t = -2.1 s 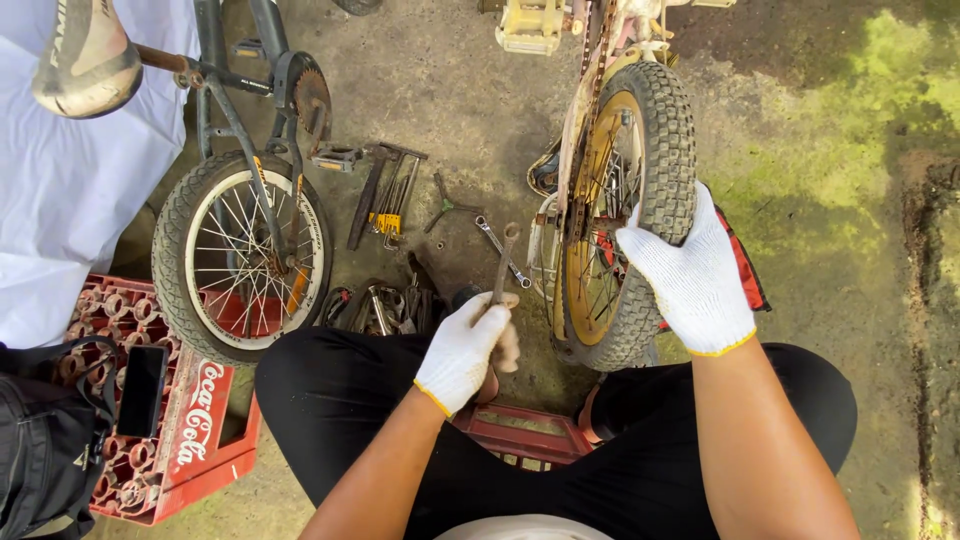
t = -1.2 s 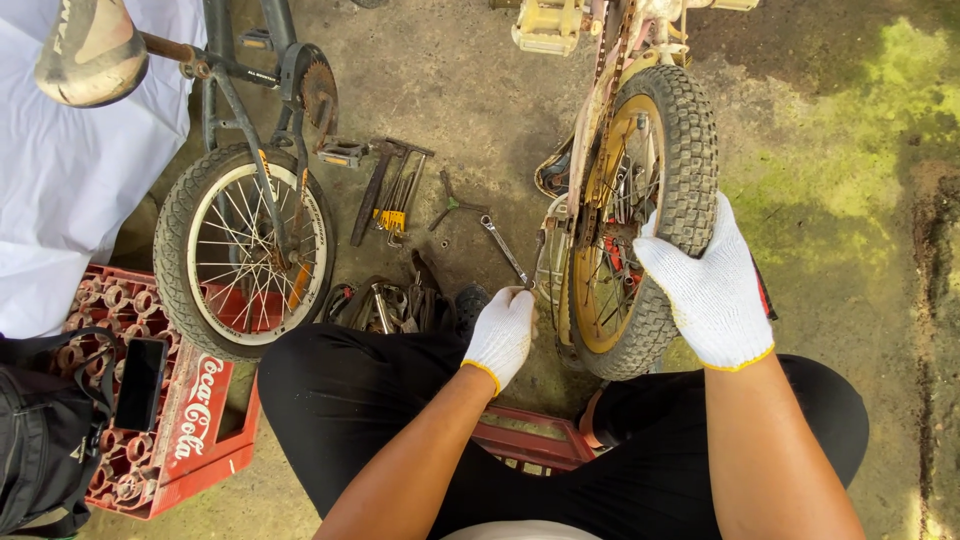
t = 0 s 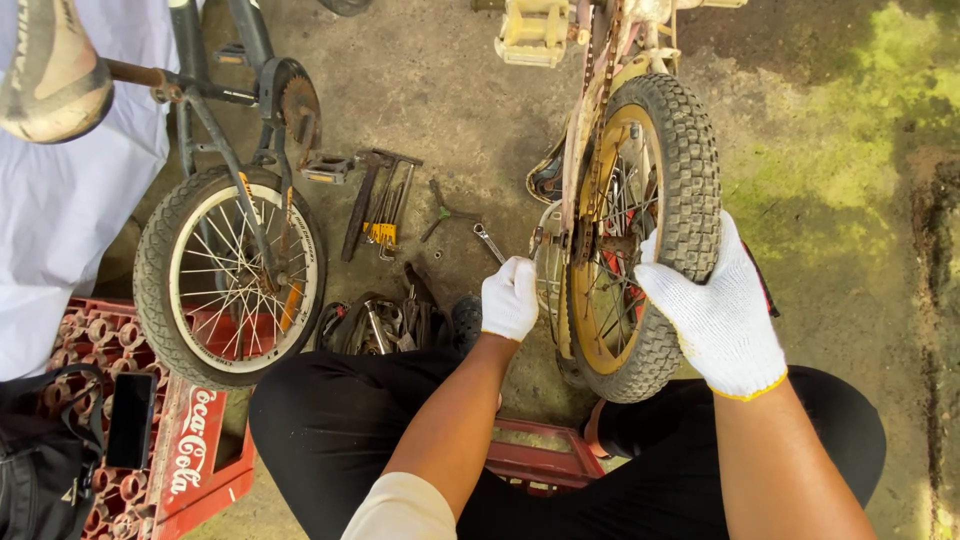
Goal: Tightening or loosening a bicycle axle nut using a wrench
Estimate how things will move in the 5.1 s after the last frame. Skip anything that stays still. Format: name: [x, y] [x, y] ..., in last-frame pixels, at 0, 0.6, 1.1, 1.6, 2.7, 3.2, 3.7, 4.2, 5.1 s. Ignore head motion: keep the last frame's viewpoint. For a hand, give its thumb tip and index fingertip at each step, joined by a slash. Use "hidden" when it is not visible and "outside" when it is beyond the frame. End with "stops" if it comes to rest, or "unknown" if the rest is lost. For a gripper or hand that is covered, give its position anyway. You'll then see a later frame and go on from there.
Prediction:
dark steel wrench: [531, 261] [541, 260] [540, 266] [533, 275] [514, 284] [522, 229] [528, 215] [525, 187] [514, 224]
small pink bicycle with gold rim: [627, 192] [628, 191] [642, 209] [626, 206] [615, 170] [615, 163] [624, 157] [632, 136] [618, 138]
left hand: [529, 263]/[532, 280] [536, 266]/[532, 292] [538, 266]/[530, 304] [542, 290]/[536, 318] [520, 253]/[509, 270] [496, 254]/[537, 251] [536, 185]/[548, 206] [534, 56]/[535, 88] [503, 183]/[512, 197]
right hand: [631, 271]/[666, 231] [651, 264]/[667, 231] [654, 271]/[729, 214] [623, 261]/[711, 201] [610, 271]/[691, 203] [603, 256]/[686, 188] [594, 260]/[685, 181] [606, 269]/[684, 196] [623, 255]/[697, 178]

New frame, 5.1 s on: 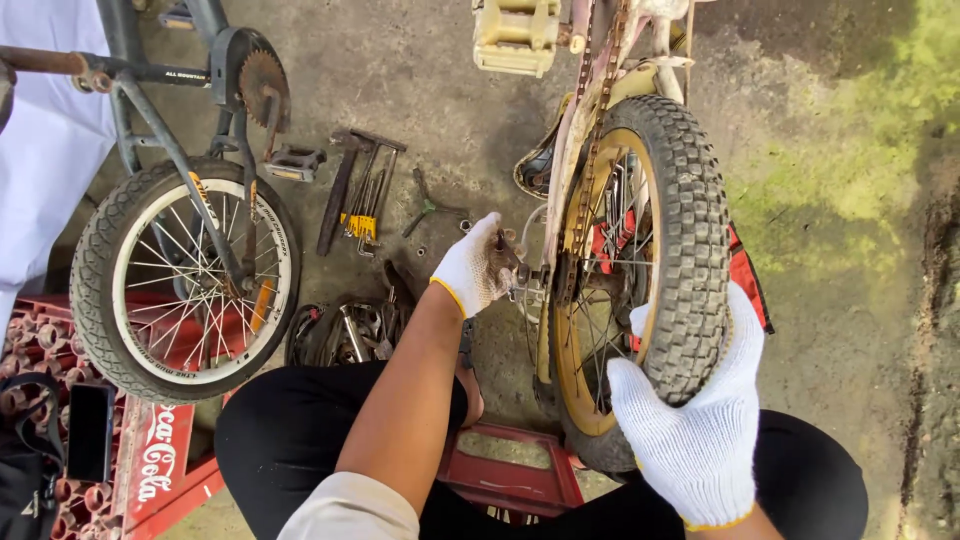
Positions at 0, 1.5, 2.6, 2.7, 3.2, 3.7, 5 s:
small pink bicycle with gold rim: [626, 225] [631, 235] [627, 246] [625, 243] [629, 244] stops
left hand: [493, 214]/[503, 225] [509, 240]/[518, 226] [505, 262]/[517, 247] [503, 264]/[520, 254] [503, 265]/[524, 250] [499, 266]/[521, 256] [495, 275]/[505, 219]

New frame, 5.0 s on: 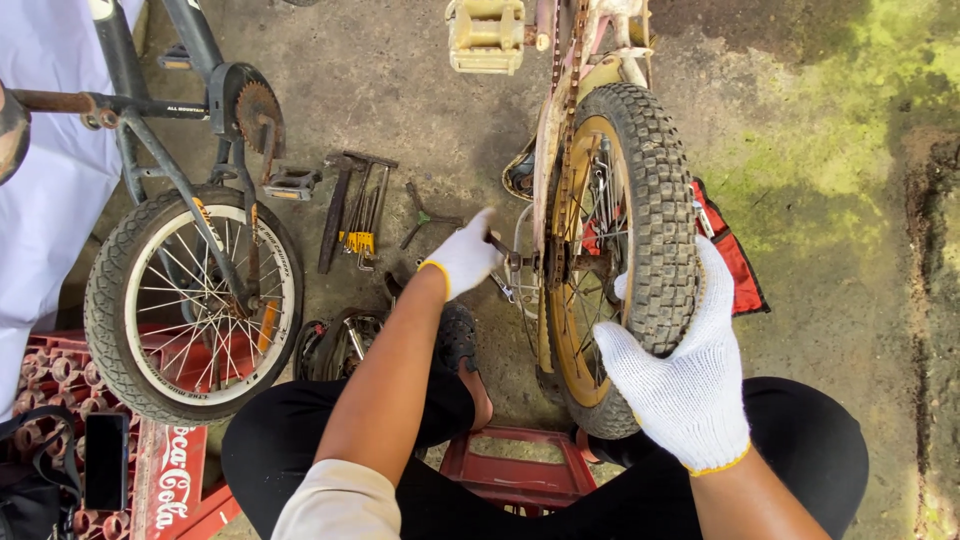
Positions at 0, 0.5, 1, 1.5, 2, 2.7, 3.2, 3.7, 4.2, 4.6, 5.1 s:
dark steel wrench: [499, 247] [506, 250] [502, 248] [498, 250] [500, 269] [509, 255] [501, 254] [503, 259] [496, 241] [448, 206] [432, 227]
left hand: [485, 263]/[492, 212] [506, 226]/[494, 230] [489, 232]/[488, 234] [487, 224]/[487, 233] [501, 285]/[516, 237] [509, 269]/[520, 236] [510, 268]/[513, 241] [514, 268]/[513, 242] [506, 251]/[507, 226] [421, 153]/[429, 135] [428, 195]/[437, 205]
right hand: [604, 329]/[687, 242] [604, 330]/[686, 240] [604, 329]/[688, 239] [598, 327]/[681, 240] [600, 326]/[698, 244] [453, 310]/[498, 269] [468, 314]/[493, 271] [465, 314]/[487, 277] [466, 325]/[490, 260] [468, 325]/[496, 252] [456, 319]/[502, 258]

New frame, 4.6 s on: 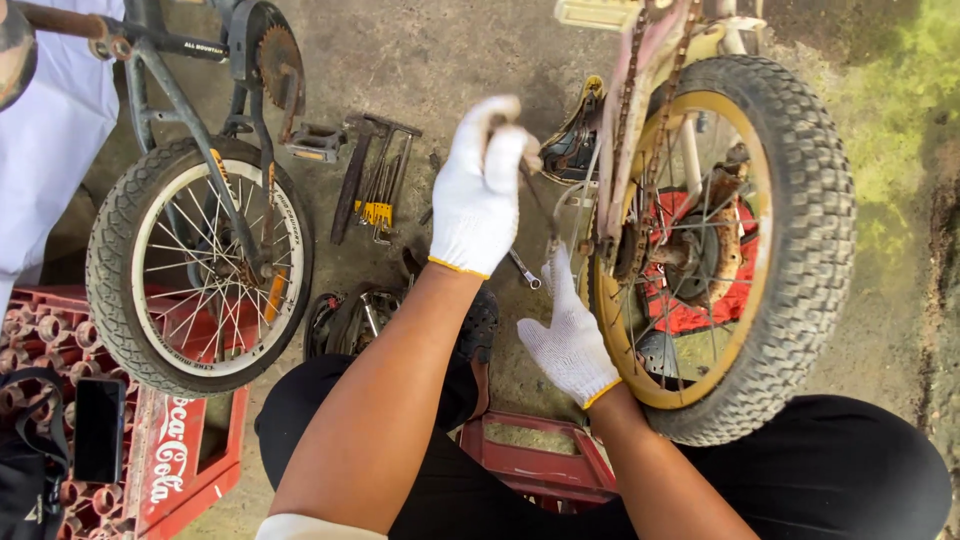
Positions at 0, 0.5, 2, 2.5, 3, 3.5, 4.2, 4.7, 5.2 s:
dark steel wrench: [533, 192] [504, 213] [567, 306] [563, 287] [565, 271] [565, 268] [572, 271] [572, 283] [579, 306]
small pink bicycle with gold rim: [693, 202] [695, 195] [698, 227] [707, 232] [700, 224] [699, 221] [711, 222] stops
left hand: [513, 129]/[519, 109] [508, 177]/[507, 188] [573, 316]/[582, 323] [572, 294]/[576, 307] [567, 283]/[562, 309] [570, 279]/[571, 281] [570, 284]/[571, 270] [580, 293]/[585, 306] [578, 316]/[567, 356]
right hand: [528, 322]/[560, 244] [518, 315]/[568, 251] [778, 329]/[810, 268] [786, 342]/[813, 283] [779, 336]/[801, 276] [780, 333]/[801, 275] [785, 330]/[806, 274] [795, 343]/[820, 291] [778, 339]/[909, 253]

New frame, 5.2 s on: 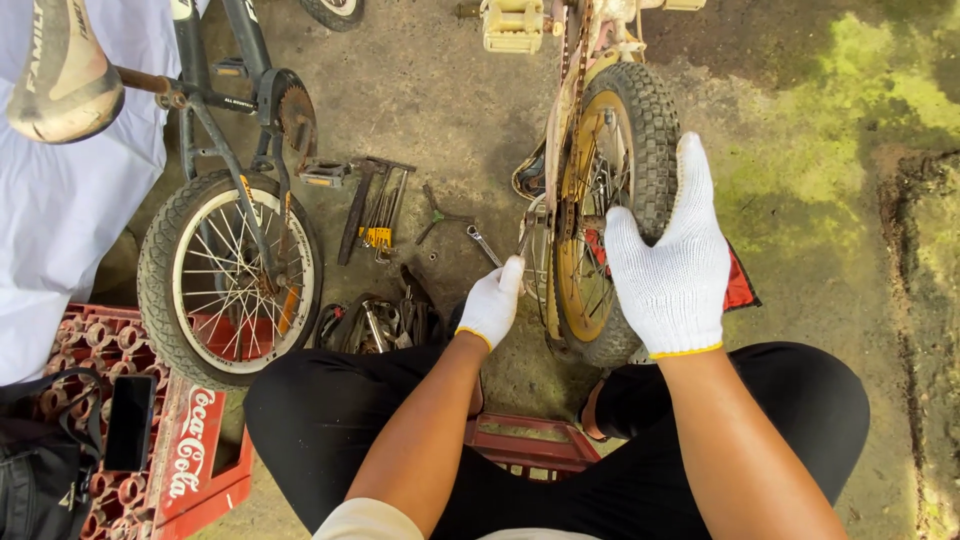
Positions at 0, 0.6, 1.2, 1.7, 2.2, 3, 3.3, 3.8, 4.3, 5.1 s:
dark steel wrench: [521, 252] [517, 276] [523, 258] [529, 242] [529, 240] [512, 184] [505, 216] [510, 227] [510, 221] [510, 205]
small pink bicycle with gold rim: [603, 174] [609, 170] [604, 167] [603, 163] [608, 157] [605, 148] [601, 155] [596, 157] [604, 153] [608, 159]
left hand: [519, 257]/[516, 297] [521, 297]/[510, 273] [510, 265]/[523, 272] [535, 268]/[547, 252] [538, 222]/[520, 266] [518, 91]/[511, 107] [514, 176]/[518, 184] [511, 183]/[517, 205] [509, 188]/[509, 208] [510, 190]/[507, 189]
right hand: [625, 214]/[691, 141] [628, 210]/[688, 141] [611, 207]/[675, 134] [608, 214]/[669, 142] [617, 217]/[679, 143] [608, 230]/[667, 158] [605, 241]/[667, 175] [614, 230]/[672, 160] [618, 223]/[681, 150] [492, 305]/[513, 263]

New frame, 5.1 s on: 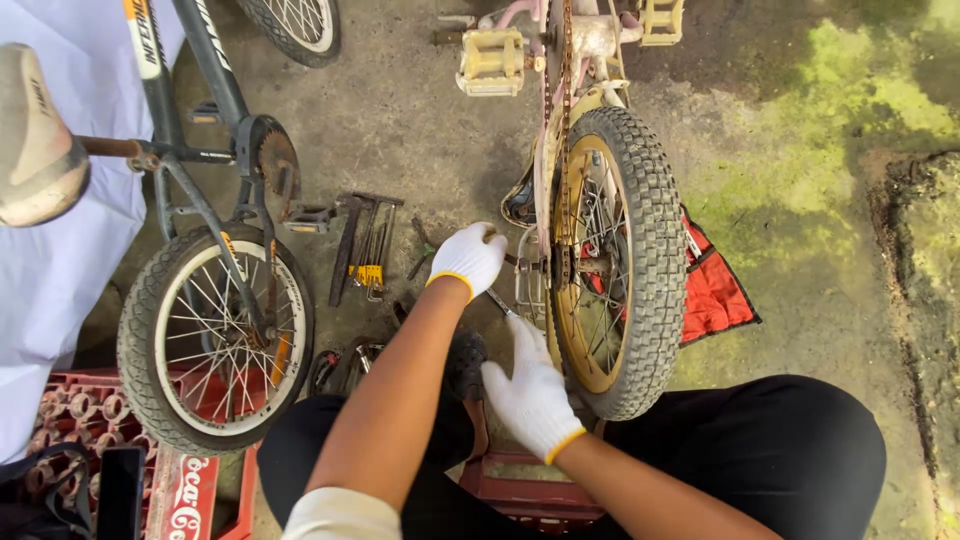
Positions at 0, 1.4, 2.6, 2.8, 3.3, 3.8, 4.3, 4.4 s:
dark steel wrench: [502, 252] [510, 265] [483, 309] [494, 317] [501, 313] [505, 302] stops
left hand: [501, 240]/[498, 234] [501, 260]/[503, 259] [489, 316]/[480, 300] [494, 340]/[490, 313] [499, 330]/[493, 307] [508, 324]/[504, 300] [513, 327]/[506, 300] [518, 351]/[501, 314]
right hand: [491, 364]/[509, 316] [497, 325]/[515, 263] [503, 345]/[514, 276] [491, 339]/[509, 279] [497, 339]/[506, 279] [499, 337]/[498, 293] stops

